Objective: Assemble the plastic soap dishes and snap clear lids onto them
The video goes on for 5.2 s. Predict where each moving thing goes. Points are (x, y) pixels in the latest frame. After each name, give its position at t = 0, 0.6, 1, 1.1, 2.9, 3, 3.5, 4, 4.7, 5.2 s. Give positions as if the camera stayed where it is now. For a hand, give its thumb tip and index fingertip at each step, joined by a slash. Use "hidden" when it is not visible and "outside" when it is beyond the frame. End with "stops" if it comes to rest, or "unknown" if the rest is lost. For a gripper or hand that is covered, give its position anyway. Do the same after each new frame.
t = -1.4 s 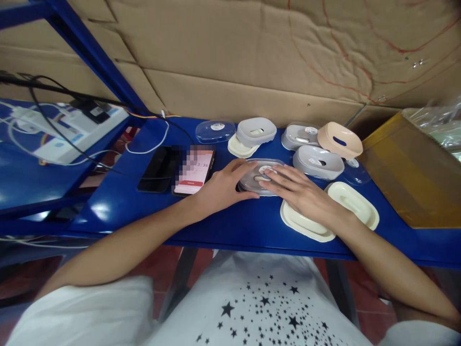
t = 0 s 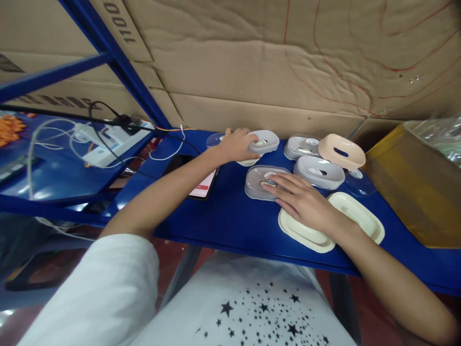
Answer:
grey slotted soap tray: (267, 184) (272, 169) (272, 165) stops
clear lid with sticker: (267, 180) (273, 166) (273, 162) stops
grey slotted soap tray: (262, 142) (263, 141) (314, 220) (315, 222) (283, 203) (283, 203) (291, 206) (298, 209) (290, 209) (289, 210)
clear lid with sticker: (214, 141) (214, 141) (214, 141) (214, 141) (231, 131) (251, 141) (290, 198) (297, 203) (291, 204) (290, 206)
left hand: (259, 156)/(258, 141) (251, 158)/(252, 148) (289, 234)/(302, 223) (292, 237)/(307, 227) (237, 150)/(234, 119) (252, 166)/(252, 123) (280, 224)/(296, 185) (292, 223)/(309, 198) (278, 226)/(298, 196) (279, 224)/(290, 202)
right hand: (279, 198)/(261, 187) (299, 176)/(286, 166) (360, 160)/(345, 151) (344, 167)/(327, 161) (313, 193)/(304, 188) (314, 193)/(305, 182) (302, 216)/(295, 187) (306, 232)/(309, 200) (303, 232)/(302, 205) (305, 232)/(306, 202)

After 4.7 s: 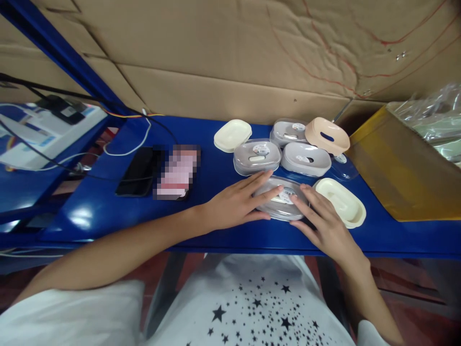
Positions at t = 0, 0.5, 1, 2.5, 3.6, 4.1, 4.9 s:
grey slotted soap tray: (279, 201) (278, 201) (269, 189) (256, 176) (252, 175) stops
clear lid with sticker: (281, 197) (279, 198) (271, 185) (258, 172) (253, 172) stops
grey slotted soap tray: (305, 160) (305, 160) (305, 160) (305, 160) (305, 160) (309, 159) (319, 204)
peach slotted soap tray: (328, 135) (328, 135) (328, 135) (355, 184) (345, 151) (344, 157) (344, 157)
left hand: (268, 219)/(288, 188) (269, 217)/(279, 193) (263, 209)/(265, 183) (259, 202)/(270, 194) (261, 223)/(274, 221) (261, 226)/(274, 223) (261, 226)/(273, 225)
right hand: (293, 221)/(292, 197) (295, 221)/(295, 193) (348, 184)/(343, 169) (356, 207)/(363, 198) (344, 168)/(345, 157) (315, 175)/(309, 165) (302, 222)/(305, 199)

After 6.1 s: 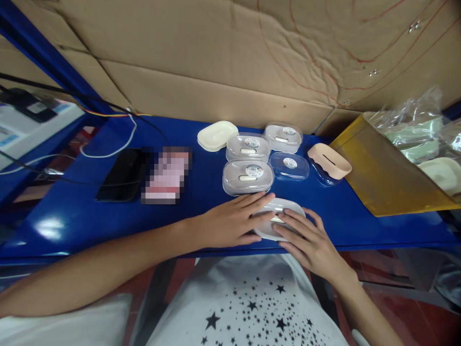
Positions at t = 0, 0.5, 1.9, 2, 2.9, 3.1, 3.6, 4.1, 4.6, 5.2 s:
grey slotted soap tray: (248, 178) (248, 178) (248, 178) (248, 178) (248, 178) (238, 175) stops
clear lid with sticker: (249, 174) (249, 174) (249, 174) (249, 174) (249, 174) (239, 171) stops
grey slotted soap tray: (279, 219) (276, 225) (277, 211) (277, 211) (287, 194) (288, 173) (290, 168) stops
clear lid with sticker: (290, 166) (287, 168) (278, 207) (278, 207) (289, 191) (290, 168) (291, 164) stops
peach slotted soap tray: (329, 161) (329, 161) (329, 161) (329, 161) (329, 161) (329, 161) (329, 161) (324, 156) (319, 156) (332, 149)
cream soap dish base: (218, 136) (218, 136) (218, 136) (218, 136) (218, 136) (218, 136) (218, 136) (218, 136) (221, 133) (223, 117)
left hand: (259, 238)/(274, 216) (255, 245)/(272, 214) (262, 232)/(267, 198) (262, 233)/(267, 198) (258, 213)/(261, 191) (250, 196)/(255, 185) (251, 200)/(252, 195) (251, 201)/(251, 196) (219, 144)/(216, 118) (222, 147)/(212, 117)
right hand: (285, 243)/(274, 229) (292, 186)/(287, 160) (298, 229)/(278, 207) (298, 229)/(278, 207) (304, 214)/(292, 186) (303, 186)/(295, 164) (318, 173)/(316, 167) (320, 167)/(322, 156) (317, 167)/(319, 159) (319, 160)/(325, 149)

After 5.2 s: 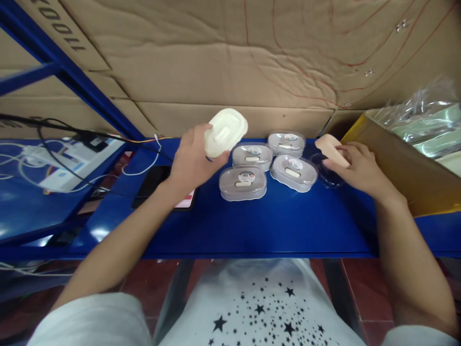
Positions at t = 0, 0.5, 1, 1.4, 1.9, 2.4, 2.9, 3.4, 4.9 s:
clear lid with sticker: (243, 180) (243, 180) (243, 180) (243, 180) (243, 180) (243, 180) (243, 180) (243, 180) (240, 169)
peach slotted soap tray: (332, 151) (291, 213) (269, 216) (268, 217) (275, 217) (273, 219) (275, 219) stops
cream soap dish base: (225, 133) (266, 224) (262, 237) hidden hidden hidden hidden hidden hidden
clear lid with sticker: (328, 172) (328, 172) (328, 172) (328, 172) (327, 171) (341, 179) (277, 216) stops
left hand: (227, 158)/(217, 134) (260, 240)/(269, 207) (261, 244)/(266, 200) (260, 243)/(270, 207) (261, 235)/(270, 212) (260, 237)/(270, 204) (262, 239)/(268, 195) (260, 236)/(269, 200) (237, 178)/(234, 163)
right hand: (323, 163)/(331, 151) (296, 239)/(291, 203) (279, 244)/(267, 215) (277, 242)/(260, 223) (329, 184)/(336, 164) (350, 200)/(349, 182) (301, 243)/(287, 221) (294, 241)/(283, 221) (299, 174)/(295, 168)

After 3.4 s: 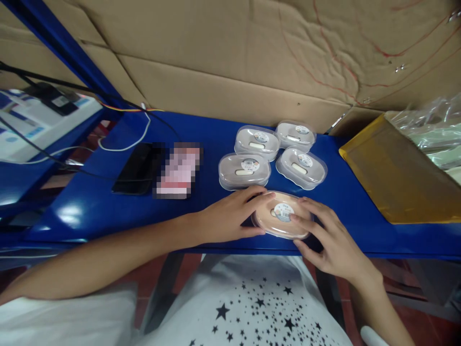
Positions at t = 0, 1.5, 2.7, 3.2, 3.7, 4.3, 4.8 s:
grey slotted soap tray: (244, 172) (244, 172) (246, 173) (251, 163) (255, 164) (253, 171) (253, 170)
clear lid with sticker: (245, 168) (246, 158) (252, 147) stops
grey slotted soap tray: (301, 168) (301, 168) (323, 148) (321, 158) (322, 158) (339, 194) (339, 194)
clear lid with sticker: (303, 163) (302, 156) hidden hidden hidden hidden (345, 162)
peach slotted soap tray: (282, 216) (291, 223) stops
clear lid with sticker: (282, 212) (290, 219) stops
grey slotted soap tray: (295, 137) (295, 137) (295, 137) (295, 137) (295, 137) (289, 136) (303, 146)
clear lid with sticker: (297, 133) (297, 133) (297, 133) (297, 133) (297, 133) (293, 130) (305, 137)
left hand: (262, 232)/(278, 196) (243, 168)/(239, 151) (248, 183)/(248, 177) (248, 179)/(251, 171) (243, 178)/(254, 174) (252, 190)/(259, 173) (252, 194)/(259, 178)
right hand: (297, 239)/(290, 219) (309, 171)/(305, 164) (317, 163)/(314, 151) (308, 170)/(301, 161) (300, 176)/(294, 167) (289, 144)/(288, 122) (303, 144)/(299, 133)

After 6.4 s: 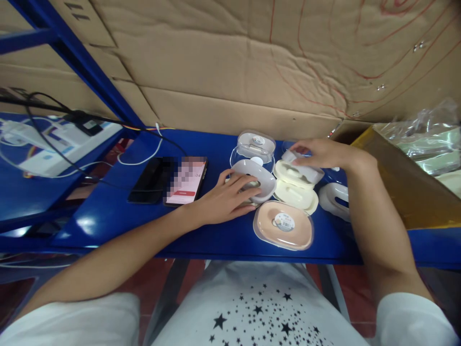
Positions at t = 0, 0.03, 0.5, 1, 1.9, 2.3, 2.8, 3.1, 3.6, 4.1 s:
grey slotted soap tray: (256, 148) (256, 148) (256, 148) (256, 148) (250, 147) (252, 150) (252, 152) (252, 151) (252, 148) (285, 127)
clear lid with sticker: (256, 143) (256, 143) (267, 140) (278, 136) (283, 141) (283, 141) (283, 141) (283, 141) (283, 141) hidden
left hand: (253, 205)/(259, 193) (253, 205)/(259, 193) (252, 208)/(260, 195) (252, 206)/(260, 194) (251, 207)/(259, 194) (251, 209)/(261, 198) (253, 214)/(265, 201) (254, 213)/(263, 198) (253, 212)/(262, 196) (253, 204)/(260, 188)

